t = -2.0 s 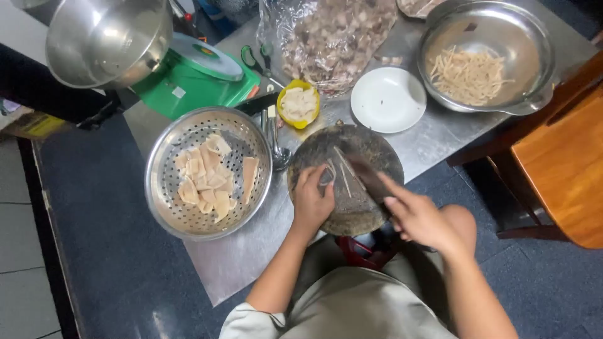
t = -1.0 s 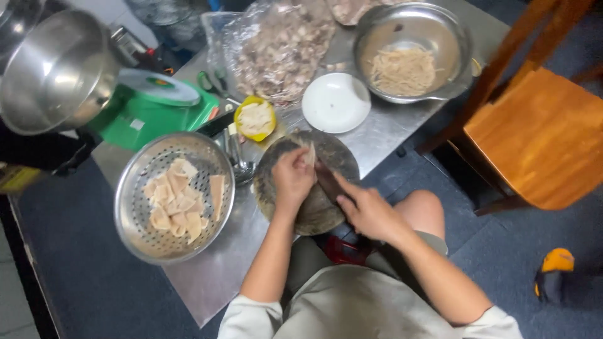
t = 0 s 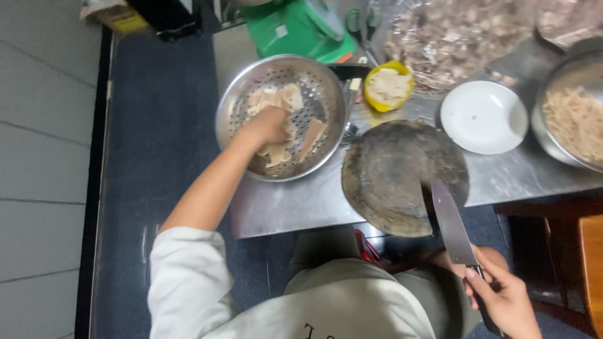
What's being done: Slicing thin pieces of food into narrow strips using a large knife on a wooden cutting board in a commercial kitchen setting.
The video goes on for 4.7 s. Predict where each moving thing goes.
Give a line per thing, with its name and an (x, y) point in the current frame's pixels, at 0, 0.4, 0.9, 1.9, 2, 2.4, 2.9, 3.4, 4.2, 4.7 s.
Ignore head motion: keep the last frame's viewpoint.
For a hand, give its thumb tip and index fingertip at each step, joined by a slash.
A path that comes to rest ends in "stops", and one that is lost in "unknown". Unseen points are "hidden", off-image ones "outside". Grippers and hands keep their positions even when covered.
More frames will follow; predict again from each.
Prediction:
large kitchen knife: (456, 235) (444, 230) (462, 231) (439, 181) (420, 179) (425, 190) (421, 187) (410, 181) (409, 179) (406, 185)
flat piece of pork skin: (312, 137) (316, 129) (378, 134) (403, 163) (404, 165) (408, 171) (404, 174) (396, 158) (400, 153) (421, 169)
left hand: (285, 136)/(285, 127) (310, 136)/(312, 130) (367, 122)/(374, 120) (388, 166)/(396, 170) (389, 166)/(399, 168) (391, 163)/(400, 167) (388, 182)/(396, 182) (397, 181)/(391, 182) (402, 179)/(397, 180) (396, 172)/(416, 163)
right hand: (468, 276)/(471, 244) (456, 271)/(460, 242) (470, 272)/(477, 243) (440, 223)/(445, 190) (425, 222)/(428, 191) (435, 227)/(435, 198) (433, 235)/(430, 204) (418, 231)/(412, 198) (416, 228)/(409, 192) (419, 230)/(411, 192)

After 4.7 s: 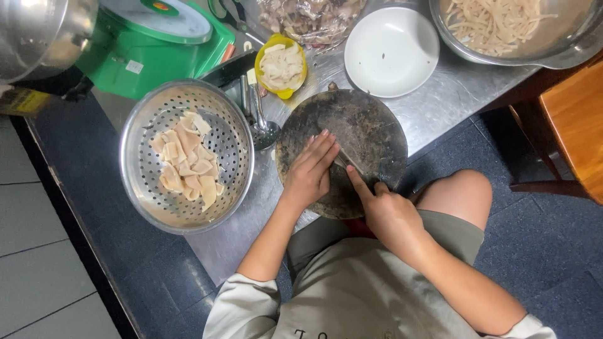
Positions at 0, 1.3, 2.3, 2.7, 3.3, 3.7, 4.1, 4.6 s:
large kitchen knife: (346, 165) (345, 161) (338, 149) (333, 144) (347, 169) (369, 168) (359, 168) (347, 184)
flat piece of pork skin: (339, 158) (337, 158) (330, 149) (332, 153) (328, 150) (338, 155) (338, 156) (343, 162)
left hand: (328, 159)/(341, 144) (321, 157)/(342, 142) (331, 155)/(327, 151) (330, 155)/(326, 153) (339, 158)/(330, 150) (336, 158)/(332, 151) (326, 155)/(328, 138) (332, 171)/(324, 159)
right hand: (376, 206)/(352, 170) (374, 199)/(354, 165) (372, 192)/(351, 156) (362, 177)/(343, 145) (373, 211)/(358, 184) (394, 214)/(381, 181) (383, 211)/(371, 180) (375, 232)/(360, 199)

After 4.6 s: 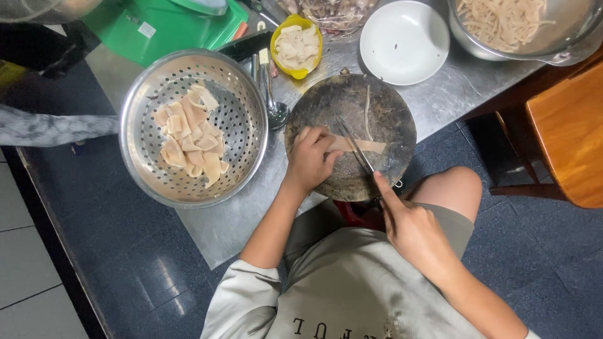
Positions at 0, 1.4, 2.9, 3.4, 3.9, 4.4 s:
large kitchen knife: (363, 161) (351, 130) (343, 139) (343, 135) (326, 116) (349, 148)
flat piece of pork skin: (353, 145) (346, 143) (338, 142) stops
right hand: (388, 209)/(375, 176) (365, 173)/(362, 135) (368, 197)/(353, 154) (367, 180)/(351, 143) (352, 158)/(338, 124) (373, 187)/(360, 156)

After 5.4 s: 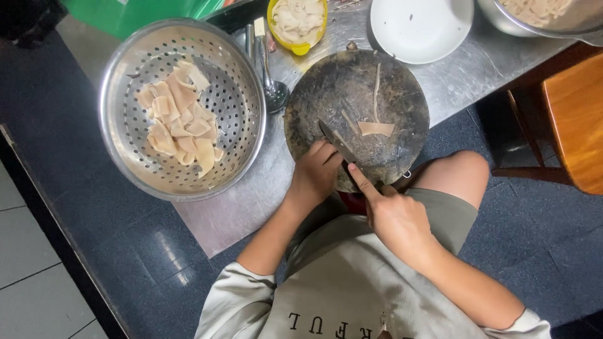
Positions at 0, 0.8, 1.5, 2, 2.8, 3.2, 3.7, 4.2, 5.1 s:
large kitchen knife: (342, 151) (334, 140) (331, 133) (355, 158) (345, 154) (334, 142) (341, 145) (340, 143) (346, 156)
right hand: (374, 203)/(354, 169) (365, 190)/(345, 155) (363, 177)/(344, 148) (393, 204)/(372, 171) (390, 205)/(362, 169) (376, 188)/(351, 157) (380, 191)/(358, 161) (378, 187)/(356, 156) (391, 207)/(365, 173)

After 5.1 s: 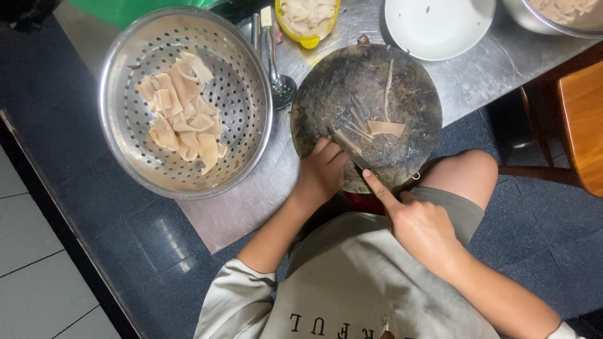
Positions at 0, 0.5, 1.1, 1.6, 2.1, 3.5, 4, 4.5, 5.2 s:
large kitchen knife: (352, 157) (347, 149) (360, 157) (345, 141) (364, 154) (343, 140) (363, 162) (351, 149) (373, 168)
left hand: (341, 154)/(342, 162) (341, 155)/(345, 161) (342, 151)/(349, 154) (341, 149)/(350, 150) (343, 151)/(351, 151) (341, 153)/(347, 156) stops
right hand: (397, 211)/(371, 175) (395, 205)/(366, 167) (397, 205)/(375, 170) (376, 175)/(352, 147) (408, 202)/(384, 167) (383, 187)/(359, 156) (403, 212)/(379, 172) (388, 195)/(366, 161) (414, 219)/(392, 182)

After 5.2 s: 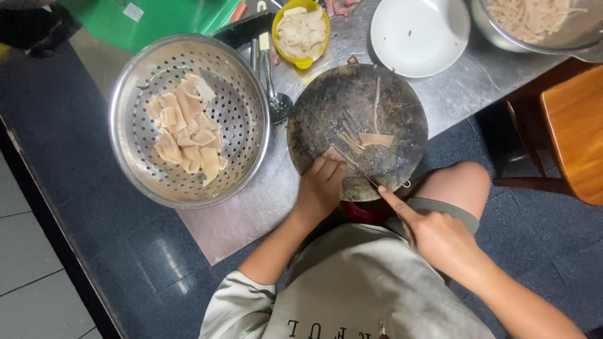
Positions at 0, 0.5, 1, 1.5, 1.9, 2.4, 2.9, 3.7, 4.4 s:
large kitchen knife: (366, 177) (356, 173) (345, 167) (336, 153) (355, 171) (329, 147) (375, 173) (345, 170) (333, 153)
left hand: (338, 167)/(344, 168) (338, 168)/(347, 169) (334, 168)/(340, 172) (334, 167)/(342, 170) (330, 173)/(340, 170) (332, 173)/(344, 165) (327, 169)/(339, 167) (328, 163)/(335, 164) (331, 163)/(339, 157)
right hand: (407, 225)/(384, 191) (389, 215)/(371, 190) (382, 211)/(360, 179) (372, 202)/(351, 171) (396, 222)/(371, 181) (366, 187)/(344, 154) (403, 228)/(393, 186) (381, 227)/(360, 185) (365, 209)/(347, 169)

